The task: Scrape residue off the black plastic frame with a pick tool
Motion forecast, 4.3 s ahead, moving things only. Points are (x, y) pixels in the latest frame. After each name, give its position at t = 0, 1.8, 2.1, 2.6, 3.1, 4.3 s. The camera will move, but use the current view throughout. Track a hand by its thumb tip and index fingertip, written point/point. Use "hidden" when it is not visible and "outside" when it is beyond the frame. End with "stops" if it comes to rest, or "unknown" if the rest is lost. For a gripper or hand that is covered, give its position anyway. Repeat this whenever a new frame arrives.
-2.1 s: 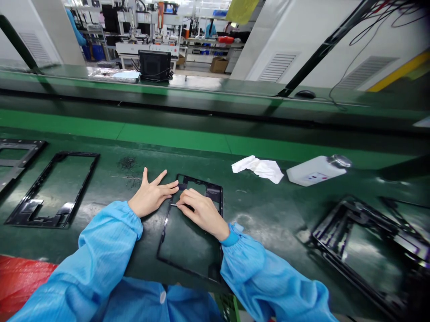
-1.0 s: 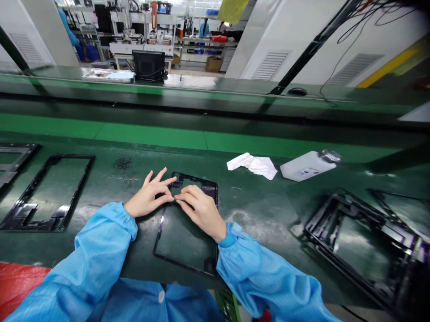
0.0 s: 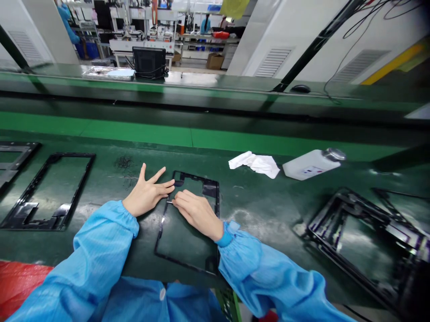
left hand: (166, 192)/(177, 188) (166, 194)/(168, 192) (165, 189)/(174, 181) (169, 192)/(177, 184) stops
right hand: (175, 203)/(176, 209) (168, 198)/(172, 194) (177, 198)/(181, 199) (177, 205)/(182, 207) stops

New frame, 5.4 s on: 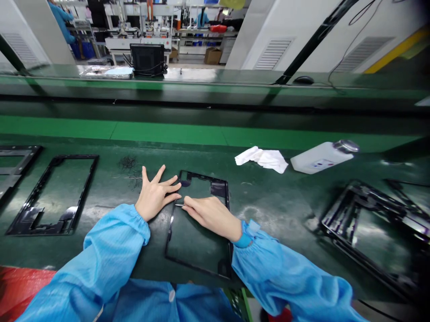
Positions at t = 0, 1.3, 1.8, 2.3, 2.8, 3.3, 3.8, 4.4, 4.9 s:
thin metal pick tool: (179, 206) (180, 207) (180, 209) (186, 200) (184, 200) (178, 204) stops
left hand: (180, 195)/(182, 185) (180, 195)/(182, 185) (180, 195)/(182, 185) (182, 195)/(181, 197) (152, 175)/(147, 182) (174, 197)/(182, 188) stops

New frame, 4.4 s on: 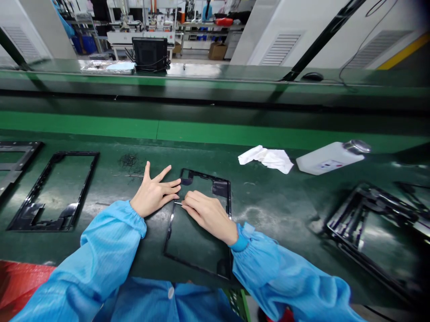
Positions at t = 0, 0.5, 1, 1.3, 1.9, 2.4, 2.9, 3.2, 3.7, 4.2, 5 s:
left hand: (178, 194)/(183, 189) (178, 195)/(183, 189) (178, 195)/(183, 189) (178, 195)/(183, 189) (178, 195)/(183, 189) (178, 195)/(183, 189) (178, 196)/(183, 190) (177, 197)/(183, 189) (172, 202)/(183, 188) stops

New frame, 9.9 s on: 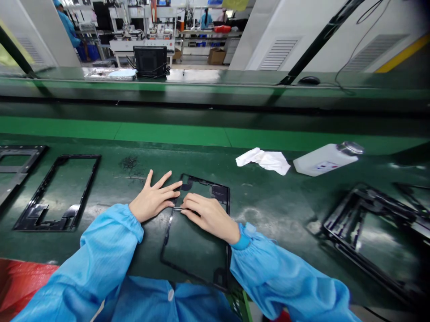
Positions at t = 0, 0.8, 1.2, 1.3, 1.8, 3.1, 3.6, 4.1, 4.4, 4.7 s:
thin metal pick tool: (178, 208) (177, 214) (176, 219) (178, 222) (177, 211) (176, 208) (175, 214) (175, 208) stops
black plastic frame: (199, 230) (199, 230) (199, 231) (199, 229) (198, 217) stops
left hand: (175, 202)/(181, 194) (175, 203)/(180, 195) (175, 203)/(180, 195) (174, 202)/(179, 193) (172, 199)/(175, 191) (172, 199)/(179, 182) stops
right hand: (184, 211)/(183, 212) (184, 213)/(183, 217) (183, 218)/(184, 222) (183, 221)/(184, 225) (185, 211)/(184, 213) (182, 212)/(182, 215) stops

